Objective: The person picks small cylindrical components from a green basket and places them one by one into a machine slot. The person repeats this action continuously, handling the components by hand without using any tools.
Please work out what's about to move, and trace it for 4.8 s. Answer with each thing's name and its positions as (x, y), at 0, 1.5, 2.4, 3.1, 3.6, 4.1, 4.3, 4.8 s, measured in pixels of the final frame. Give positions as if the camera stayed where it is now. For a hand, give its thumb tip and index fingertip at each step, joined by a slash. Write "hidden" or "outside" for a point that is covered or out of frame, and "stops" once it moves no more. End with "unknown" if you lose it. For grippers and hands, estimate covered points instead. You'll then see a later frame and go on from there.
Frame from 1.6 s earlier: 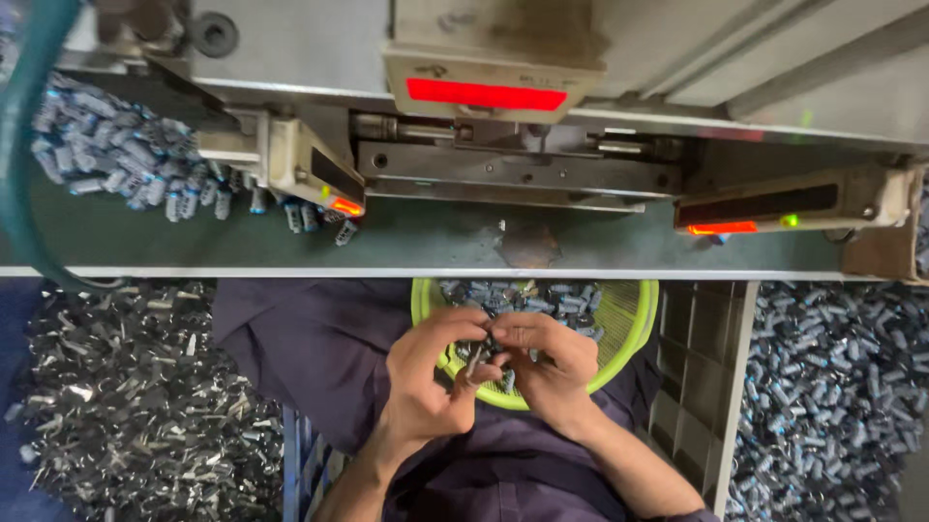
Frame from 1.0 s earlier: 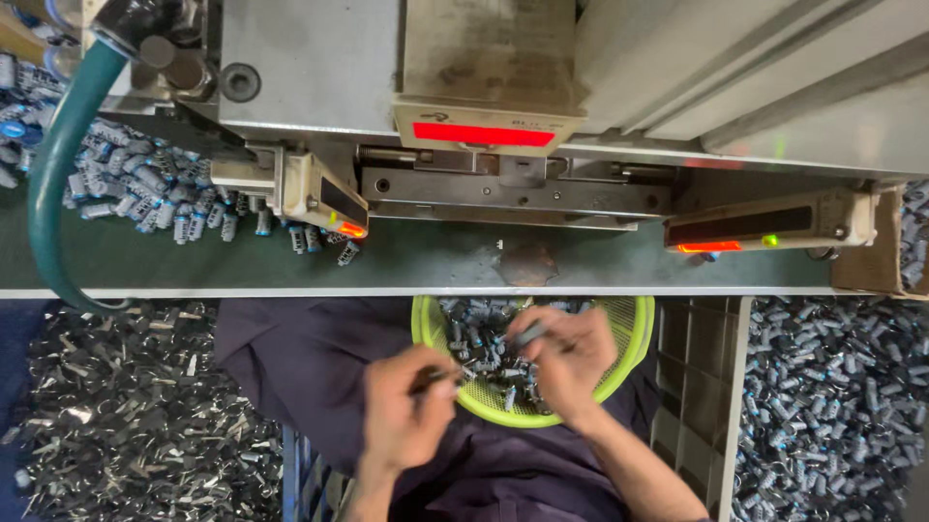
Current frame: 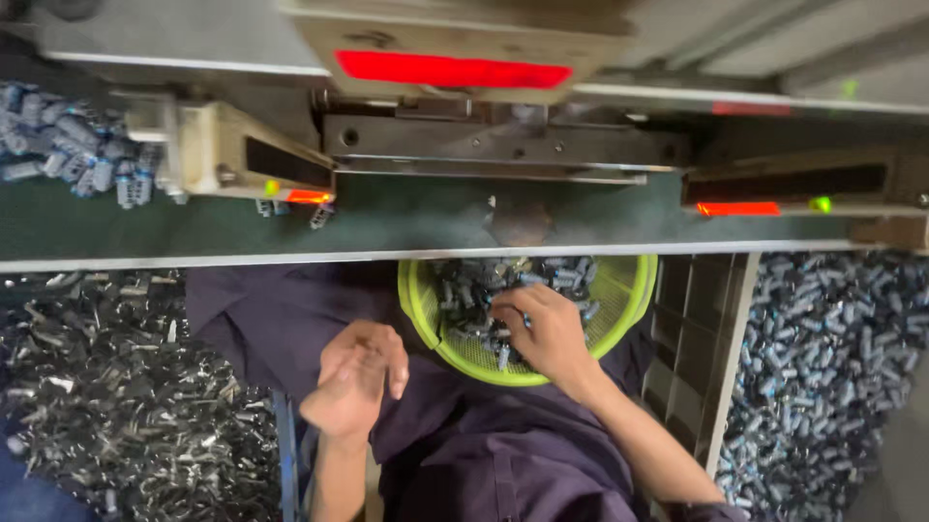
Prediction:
small grey-blue cylindrical component: hidden (536, 184) (503, 112) hidden hidden hidden hidden hidden
small grey-blue cylindrical component: hidden hidden hidden (486, 324) (497, 311) (518, 105) (509, 103) (493, 105)
left hand: (345, 369)/(393, 333) (435, 331)/(439, 322) (458, 343)/(468, 348) (471, 338)/(468, 315) (295, 433)/(300, 401) (467, 335)/(468, 315) (485, 312)/(492, 299) (516, 321)/(490, 302)
right hand: (495, 312)/(493, 296) (549, 197)/(555, 191) (548, 119)/(523, 95) (491, 328)/(500, 310) (506, 303)/(516, 296) (563, 113)/(549, 98) (549, 117)/(531, 97) (542, 261)/(526, 251)

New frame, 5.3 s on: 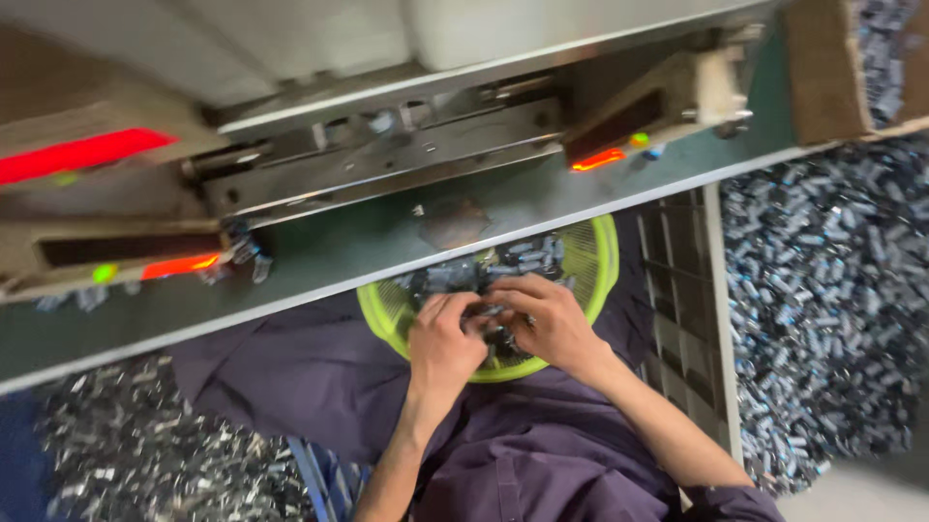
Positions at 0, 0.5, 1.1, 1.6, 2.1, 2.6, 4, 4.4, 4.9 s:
small grey-blue cylindrical component: hidden (462, 319) (387, 116) (390, 103) (391, 111) (391, 111) hidden hidden hidden
small grey-blue cylindrical component: hidden hidden hidden hidden hidden (464, 326) (433, 100) stops
left hand: (476, 317)/(475, 300) (441, 333)/(437, 322) (415, 333)/(429, 326) (396, 353)/(417, 357) (426, 349)/(440, 352) (449, 336)/(440, 328) (322, 400)/(361, 372) (369, 394)/(397, 367) (451, 342)/(434, 326)
right hand: (511, 314)/(497, 300) (470, 319)/(481, 301) (432, 101)/(408, 90) (433, 102)/(404, 83) (452, 196)/(416, 165) (481, 322)/(477, 318) (450, 303)/(438, 298) (447, 287)/(445, 272) (478, 321)/(468, 318)

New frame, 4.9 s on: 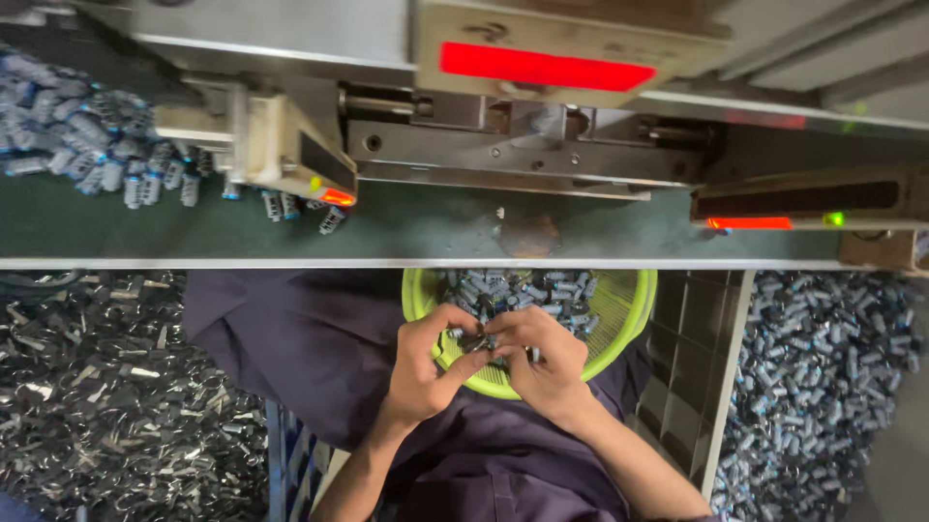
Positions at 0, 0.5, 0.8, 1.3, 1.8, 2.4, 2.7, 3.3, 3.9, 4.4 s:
small grey-blue cylindrical component: (488, 344) (531, 314) (560, 267) (545, 120) hidden hidden hidden hidden hidden hidden
small grey-blue cylindrical component: hidden hidden hidden hidden (475, 349) (543, 306) (524, 139) hidden hidden hidden
small dark metal clip: (470, 342) (450, 372) (440, 360) hidden hidden hidden hidden hidden hidden hidden
left hand: (489, 351)/(475, 331) (450, 368)/(440, 369) (451, 363)/(451, 357) (419, 380)/(430, 382) (465, 358)/(464, 340) (327, 434)/(348, 410) (479, 353)/(474, 337) (537, 292)/(538, 278) (512, 346)/(508, 334) (466, 376)/(459, 371)
right hand: (509, 337)/(507, 332) (521, 320)/(543, 300) (552, 265)/(589, 253) (576, 200)/(554, 175) (495, 353)/(497, 334) (543, 310)/(575, 295) (571, 131)/(556, 116) (609, 302)/(600, 299) (521, 339)/(525, 325) (510, 332)/(516, 313)

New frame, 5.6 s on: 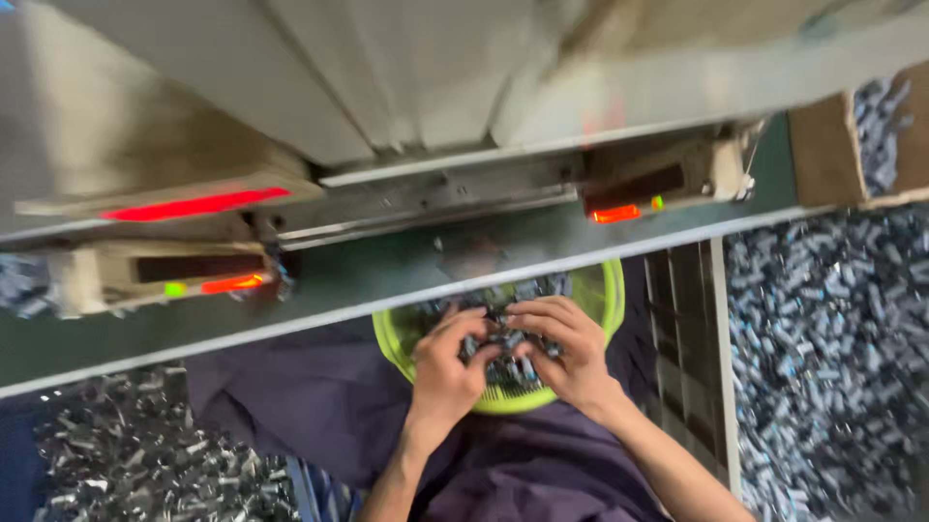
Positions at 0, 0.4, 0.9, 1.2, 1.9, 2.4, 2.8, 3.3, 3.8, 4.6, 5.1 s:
small grey-blue cylindrical component: hidden (481, 340) (492, 236) (419, 165) hidden hidden hidden hidden hidden hidden hidden
small grey-blue cylindrical component: hidden hidden hidden hidden (487, 356) (476, 358) (487, 330) (443, 144) (448, 147) hidden hidden
small grey-blue cylindrical component: hidden hidden hidden hidden hidden hidden hidden (452, 358) (442, 351) (508, 303) (449, 153)
left hand: (493, 333)/(485, 324) (465, 355)/(459, 350) (253, 457)/(319, 456) (473, 326)/(472, 309) (472, 379)/(483, 360) (456, 372)/(450, 368) (452, 392)/(449, 391) (426, 382)/(419, 364) (401, 378)/(388, 362) (283, 485)/(287, 451) (460, 315)/(459, 295)
right hand: (517, 338)/(522, 321) (501, 336)/(506, 317) (489, 237)/(510, 218) (453, 178)/(428, 153) (494, 352)/(490, 343) (488, 360)/(502, 337) (494, 333)/(508, 316) (483, 148)/(463, 149) (444, 346)/(441, 320) (480, 306)/(504, 287) (456, 147)/(435, 147)

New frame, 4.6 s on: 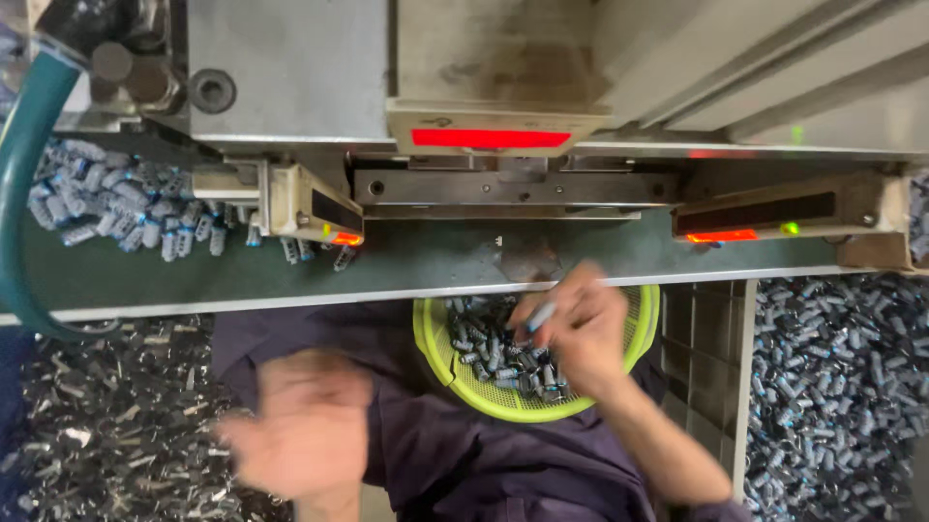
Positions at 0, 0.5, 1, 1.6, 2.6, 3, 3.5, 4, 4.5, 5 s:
small grey-blue cylindrical component: (540, 315) (515, 160) (515, 164) (515, 164) hidden hidden hidden hidden hidden hidden
small grey-blue cylindrical component: hidden hidden hidden hidden (564, 251) (536, 140) (534, 145) (534, 163) hidden hidden
small grey-blue cylindrical component: hidden hidden hidden hidden hidden hidden hidden (493, 360) (532, 343) (511, 173)
left hand: (318, 459)/(329, 425) (487, 320)/(489, 299) (492, 295)/(493, 287) (484, 359)/(499, 334) (475, 368)/(473, 359) (426, 380)/(457, 393) (436, 382)/(457, 396) (480, 371)/(474, 361) (338, 451)/(358, 430) (501, 335)/(496, 323)
right hand: (528, 312)/(557, 297) (545, 154)/(530, 150) (536, 338)/(534, 334) (519, 359)/(517, 339) (563, 244)/(593, 241) (558, 138)/(555, 145) (566, 167)/(550, 155) (516, 354)/(517, 348) (527, 334)/(553, 320) (548, 163)/(530, 157)

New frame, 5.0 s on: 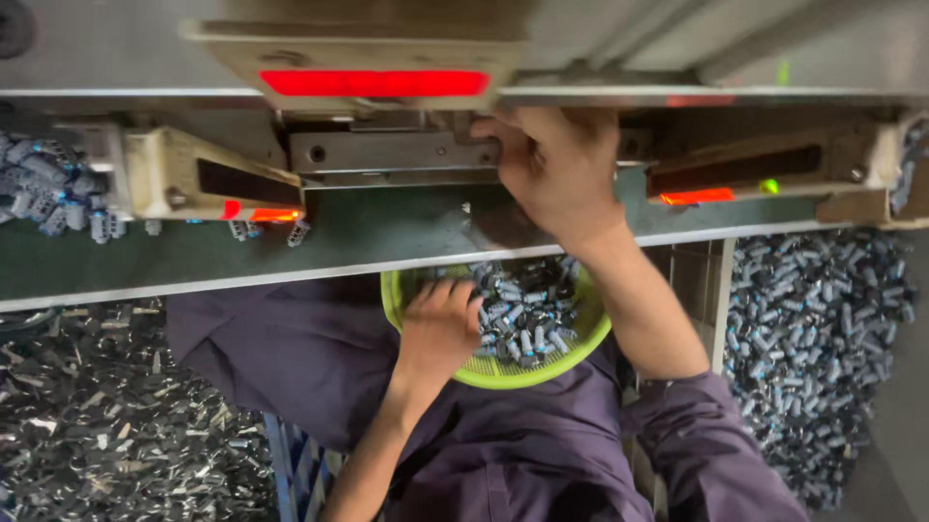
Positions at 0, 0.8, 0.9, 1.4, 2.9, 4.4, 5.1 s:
small grey-blue cylindrical component: hidden hidden hidden hidden (460, 320) (472, 104) (454, 134)
left hand: (477, 301)/(471, 289) (486, 282)/(495, 254) (484, 304)/(487, 271) (501, 340)/(496, 309) (427, 348)/(431, 341) (467, 267)/(464, 260) (466, 284)/(461, 276)
right hand: (514, 115)/(492, 108) (537, 265)/(545, 243) (537, 269)/(544, 244) (531, 324)/(535, 310) (466, 329)/(459, 299) (512, 106)/(502, 98) (507, 287)/(504, 278)

